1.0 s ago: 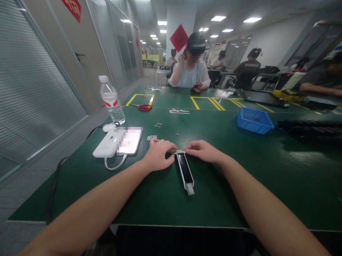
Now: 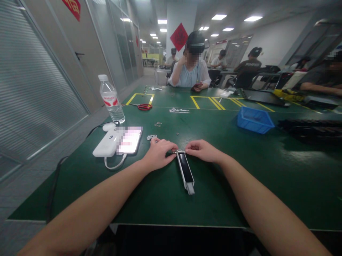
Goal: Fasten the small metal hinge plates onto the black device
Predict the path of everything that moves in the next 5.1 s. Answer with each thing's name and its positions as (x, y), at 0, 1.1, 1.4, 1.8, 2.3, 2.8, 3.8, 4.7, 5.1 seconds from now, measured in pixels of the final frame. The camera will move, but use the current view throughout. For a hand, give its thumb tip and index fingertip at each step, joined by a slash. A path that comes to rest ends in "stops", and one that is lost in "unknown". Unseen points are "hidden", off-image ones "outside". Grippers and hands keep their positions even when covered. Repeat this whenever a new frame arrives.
black device with white frame: (185, 171) (185, 170) (185, 170) (185, 171) (188, 164) (188, 156) stops
left hand: (174, 155)/(177, 152) (159, 145)/(166, 137) (160, 145)/(166, 136) (158, 144)/(160, 130) (158, 144)/(161, 131) (166, 148)/(170, 142) (157, 141)/(158, 132) (164, 144)/(163, 139) (159, 141)/(162, 138)
right hand: (185, 152)/(186, 153) (186, 146)/(186, 144) (181, 151)/(183, 141) (174, 168)/(179, 138) (181, 162)/(182, 134) (180, 157)/(189, 150) (182, 157)/(188, 154) stops

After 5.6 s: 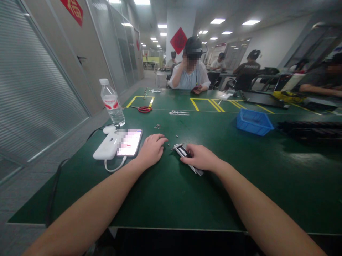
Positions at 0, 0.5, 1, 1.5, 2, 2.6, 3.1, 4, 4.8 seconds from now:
small metal hinge plate: (162, 142) (162, 142) (162, 141) (164, 145) (167, 154) stops
left hand: (161, 148)/(168, 141) (170, 154)/(177, 148) (160, 146)/(163, 135) (163, 148)/(166, 140) (164, 148)/(172, 144) (167, 149)/(173, 145) (167, 150)/(174, 146) (167, 149)/(174, 149) (166, 149)/(172, 146)

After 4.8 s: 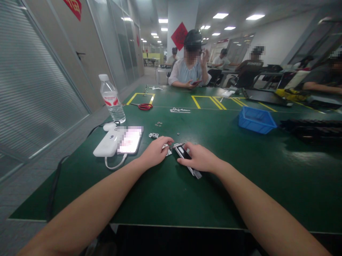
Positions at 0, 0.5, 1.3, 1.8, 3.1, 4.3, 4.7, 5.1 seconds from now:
black device with white frame: (186, 160) (187, 165) (186, 168) stops
small metal hinge plate: (154, 135) (154, 135) (154, 135) (154, 135) (158, 138) (192, 143) (192, 145) (191, 147)
left hand: (167, 147)/(173, 143) (168, 148)/(171, 143) (168, 153)/(171, 148) (172, 158)/(173, 153) (155, 142)/(159, 130) (174, 153)/(178, 147) (170, 155)/(174, 151) (170, 155)/(175, 152)
right hand: (179, 161)/(183, 153) (178, 163)/(186, 158) (177, 163)/(189, 166) (176, 163)/(190, 168) (187, 146)/(193, 153) (189, 146)/(189, 140) (191, 149)/(189, 142) (190, 150)/(189, 144)

